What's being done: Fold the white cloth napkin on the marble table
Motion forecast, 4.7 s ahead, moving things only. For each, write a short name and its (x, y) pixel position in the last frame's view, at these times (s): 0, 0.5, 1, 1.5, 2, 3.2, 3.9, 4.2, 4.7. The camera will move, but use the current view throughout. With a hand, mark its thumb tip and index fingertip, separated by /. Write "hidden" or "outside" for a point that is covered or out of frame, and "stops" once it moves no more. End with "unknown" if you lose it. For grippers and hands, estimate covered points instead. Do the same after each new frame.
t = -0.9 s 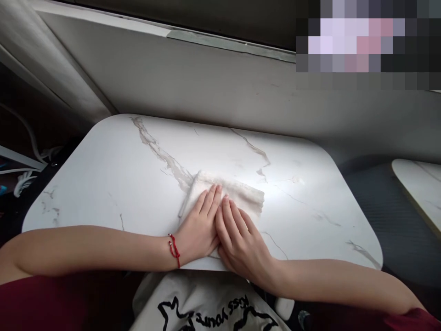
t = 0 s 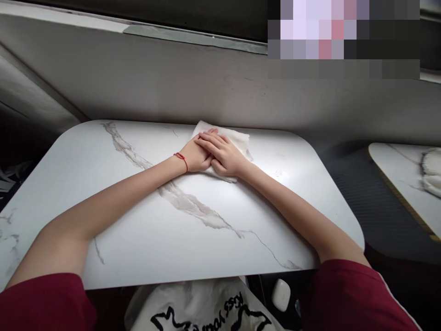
white cloth napkin: (222, 150) (223, 142) (224, 140) (225, 147) (256, 216) (264, 142) (266, 144) (270, 148) (308, 220)
left hand: (214, 157)/(223, 138) (219, 143)/(223, 132) (220, 143)/(223, 133) (222, 154)/(227, 141) (262, 237)/(267, 205) (264, 144)/(265, 137) (265, 146)/(267, 138) (270, 153)/(272, 143) (306, 229)/(310, 206)
right hand: (211, 159)/(194, 142) (216, 146)/(207, 128) (216, 146)/(207, 129) (221, 156)/(209, 137) (262, 237)/(248, 207) (265, 142)/(255, 128) (266, 145)/(257, 131) (271, 152)/(262, 136) (306, 227)/(301, 196)

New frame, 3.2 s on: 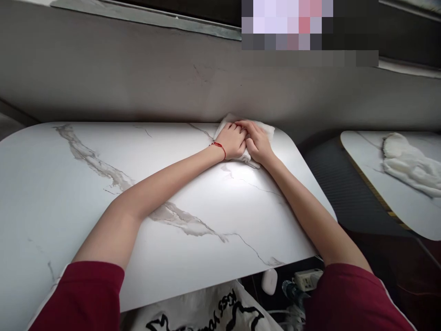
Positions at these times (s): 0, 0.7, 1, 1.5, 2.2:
white cloth napkin: (245, 139) (246, 140) (250, 145) (288, 216) (293, 179)
left hand: (244, 140)/(246, 133) (245, 142)/(247, 134) (251, 150)/(252, 139) (287, 224)/(290, 200) (290, 184)/(293, 170)
right hand: (245, 139)/(234, 125) (246, 142)/(236, 127) (252, 149)/(242, 133) (287, 223)/(280, 194) (292, 182)/(284, 159)

